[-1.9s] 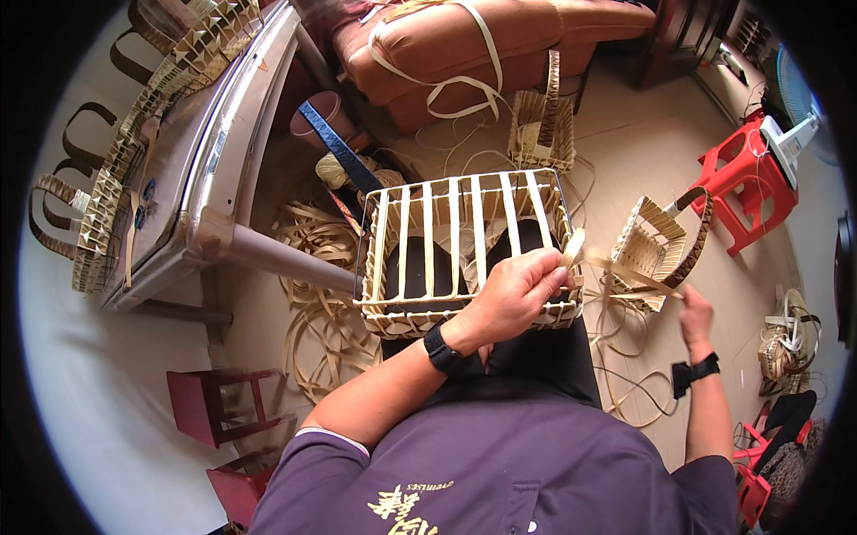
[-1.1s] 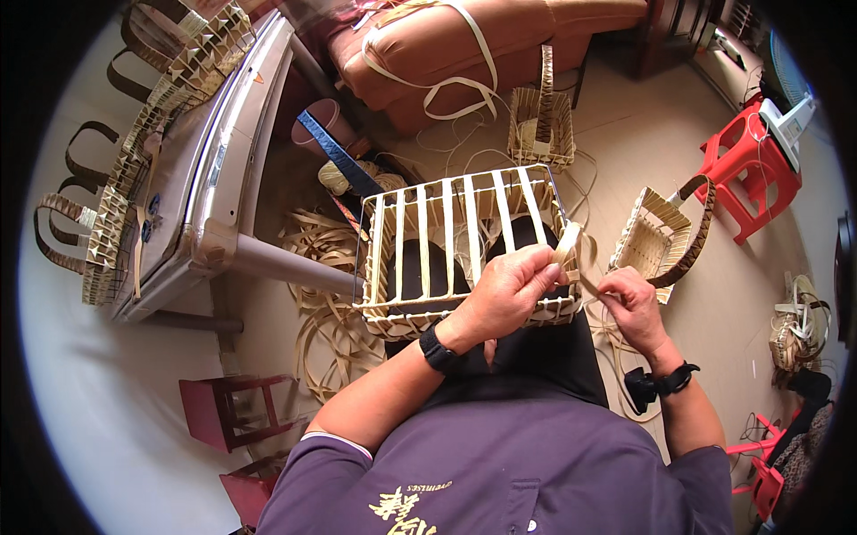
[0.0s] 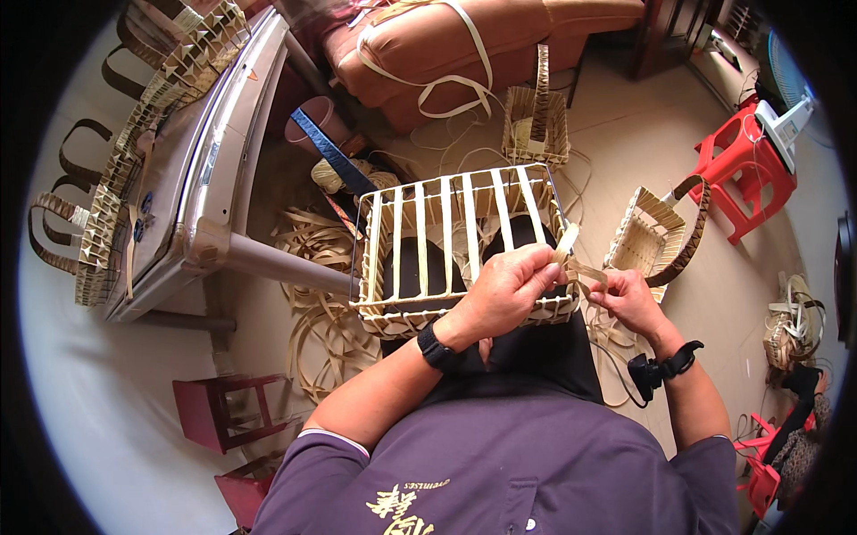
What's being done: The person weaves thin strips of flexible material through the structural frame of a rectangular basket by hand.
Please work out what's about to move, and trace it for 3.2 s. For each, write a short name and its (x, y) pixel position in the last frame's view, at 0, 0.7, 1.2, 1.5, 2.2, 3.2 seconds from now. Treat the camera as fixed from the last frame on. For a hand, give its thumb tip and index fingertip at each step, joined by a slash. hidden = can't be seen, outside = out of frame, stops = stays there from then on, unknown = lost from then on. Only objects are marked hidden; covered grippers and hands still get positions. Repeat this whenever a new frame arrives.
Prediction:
long flat beige weaving strip: (585, 273) (582, 217) (580, 258) (583, 251) (576, 248) (568, 239)
right hand: (602, 299)/(600, 297) (709, 196)/(709, 158) (596, 284)/(589, 263) (614, 244)/(596, 242) (603, 262)/(605, 272) (664, 284)/(661, 274)

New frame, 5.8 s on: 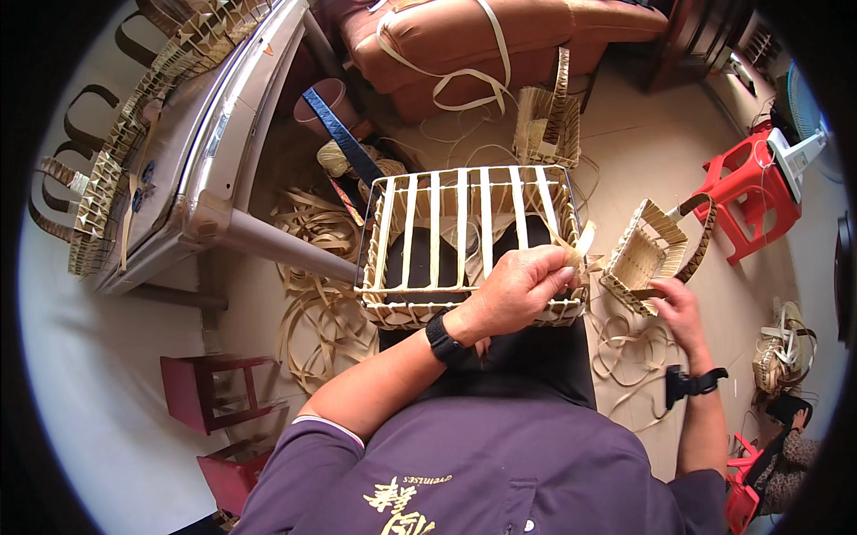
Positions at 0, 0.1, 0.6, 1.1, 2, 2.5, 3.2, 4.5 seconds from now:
long flat beige weaving strip: (583, 246) (542, 227) (563, 241) (629, 293) (575, 230) (576, 235) (576, 211) (534, 224)
left hand: (578, 283)/(579, 290) (578, 282)/(581, 290) (580, 280)/(584, 291) (584, 283)/(590, 289) (578, 262)/(583, 261) (577, 251)/(559, 214) (570, 245)/(554, 197) (516, 261)/(509, 192)
right hand: (666, 319)/(663, 299) (621, 315)/(618, 292) (615, 302)/(619, 301) (707, 343)/(707, 347) (584, 263)/(598, 275) (585, 266)/(597, 279) (581, 266)/(590, 279) (585, 270)/(597, 282)

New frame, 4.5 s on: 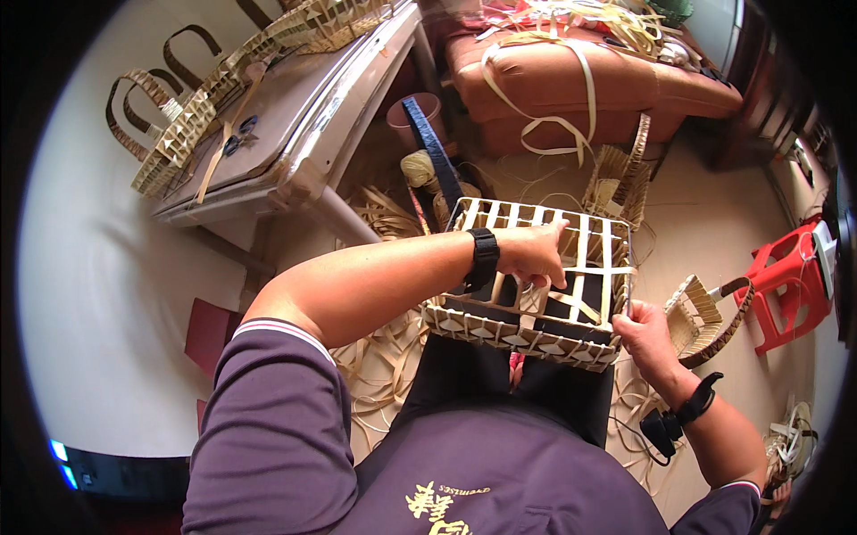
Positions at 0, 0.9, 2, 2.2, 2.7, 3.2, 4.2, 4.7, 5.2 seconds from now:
rectangular wire-frame woven basket: (533, 282) (548, 285) (546, 286) (551, 285) (560, 287) (564, 286) (554, 289) (560, 286) (564, 288)
long flat beige weaving strip: (589, 272) (580, 273) (531, 271) (528, 265) (537, 269) (537, 270) (444, 282) (465, 268) (455, 284)
left hand: (566, 301)/(573, 237) (543, 281)/(550, 244) (496, 269)/(496, 260) (499, 275)/(497, 258) (509, 278)/(509, 244) (525, 290)/(528, 217) (347, 299)/(343, 293) (426, 267)/(427, 273) (350, 301)/(341, 295)
right hand: (624, 325)/(632, 338) (645, 325)/(651, 338) (653, 320)/(660, 335) (658, 323)/(667, 335) (664, 325)/(672, 336) (672, 324)/(679, 336) (667, 330)/(670, 343) (662, 332)/(662, 345) (664, 330)/(663, 337)

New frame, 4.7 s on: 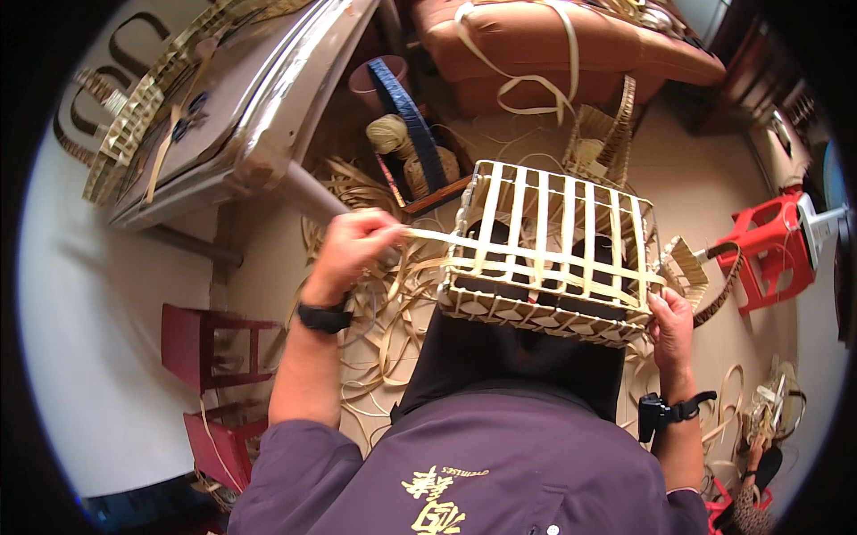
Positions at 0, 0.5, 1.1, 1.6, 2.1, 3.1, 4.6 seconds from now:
long flat beige weaving strip: (449, 239) (428, 254) (401, 254) (480, 255) (402, 272) (396, 275) (424, 244)
left hand: (406, 243)/(406, 248) (318, 286)/(307, 280) (325, 290)/(318, 299) (462, 250)/(459, 245) (293, 325)/(283, 326) (297, 319)/(292, 314) (366, 277)/(355, 278)
right hand: (661, 296)/(661, 309) (661, 294)/(661, 301) (675, 299)/(677, 308) (676, 293)/(678, 300) (668, 289)/(670, 297) (672, 294)/(673, 303) (678, 299)/(679, 310)

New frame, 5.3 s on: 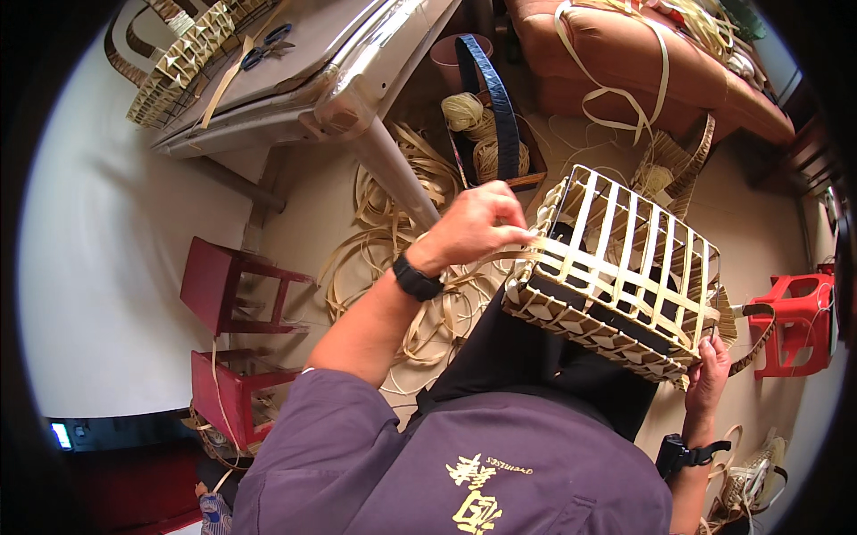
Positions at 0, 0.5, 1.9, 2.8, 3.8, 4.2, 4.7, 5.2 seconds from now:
rectangular wire-frame woven basket: (615, 272) (597, 264) (613, 270) (613, 272) (613, 281) (603, 279) stops
long flat beige weaving strip: (549, 249) (460, 246) (504, 236) (549, 264) (575, 270) (567, 254) (565, 257) (570, 250)
left hand: (535, 249)/(522, 244) (355, 275)/(352, 270) (464, 244)/(457, 245) (544, 265)/(537, 281) (579, 283)/(568, 266) (573, 265)/(569, 254) (571, 280)/(569, 274) (572, 281)/(567, 274)
right hand: (715, 344)/(713, 355) (708, 341)/(706, 352) (709, 345)/(705, 356) (724, 334)/(726, 336) (593, 269)/(587, 275) (584, 265)/(585, 282) (586, 263)/(593, 279) (588, 254)/(594, 253)

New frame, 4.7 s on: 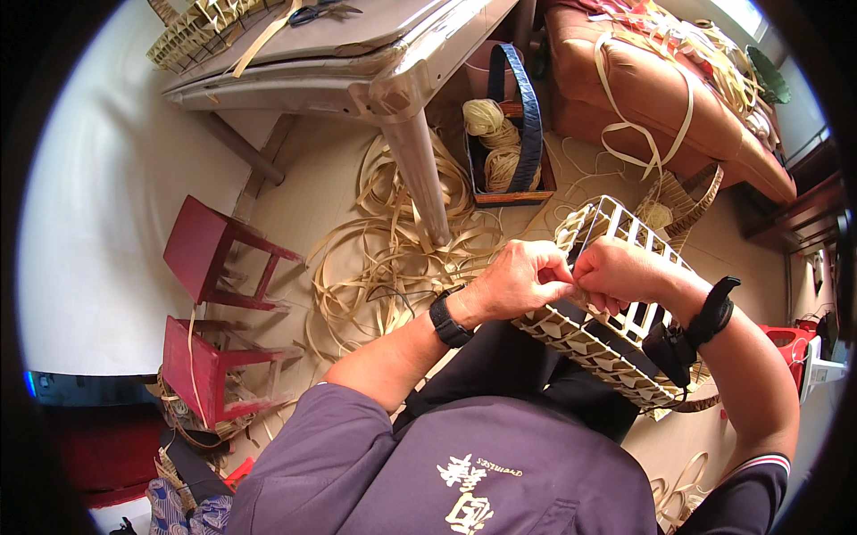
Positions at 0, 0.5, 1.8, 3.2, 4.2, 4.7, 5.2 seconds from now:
rectangular wire-frame woven basket: (608, 305) (611, 304) (615, 305) (614, 303) (618, 300) (630, 300) (627, 301)
long flat beige weaving strip: (574, 278) (580, 272) (535, 191) (528, 206) (602, 260) (639, 283) (598, 261)
left hand: (577, 301)/(576, 295) (578, 302)/(574, 294) (559, 299)/(567, 291) (573, 288)/(573, 296) (591, 284)/(588, 280) (584, 300)/(582, 298) (573, 288)/(569, 297)
right hand: (593, 287)/(596, 303) (597, 278)/(601, 278) (610, 253)/(598, 241) (591, 303)/(587, 291) (629, 290)/(648, 278) (684, 235)/(678, 228) (612, 297)/(602, 291)

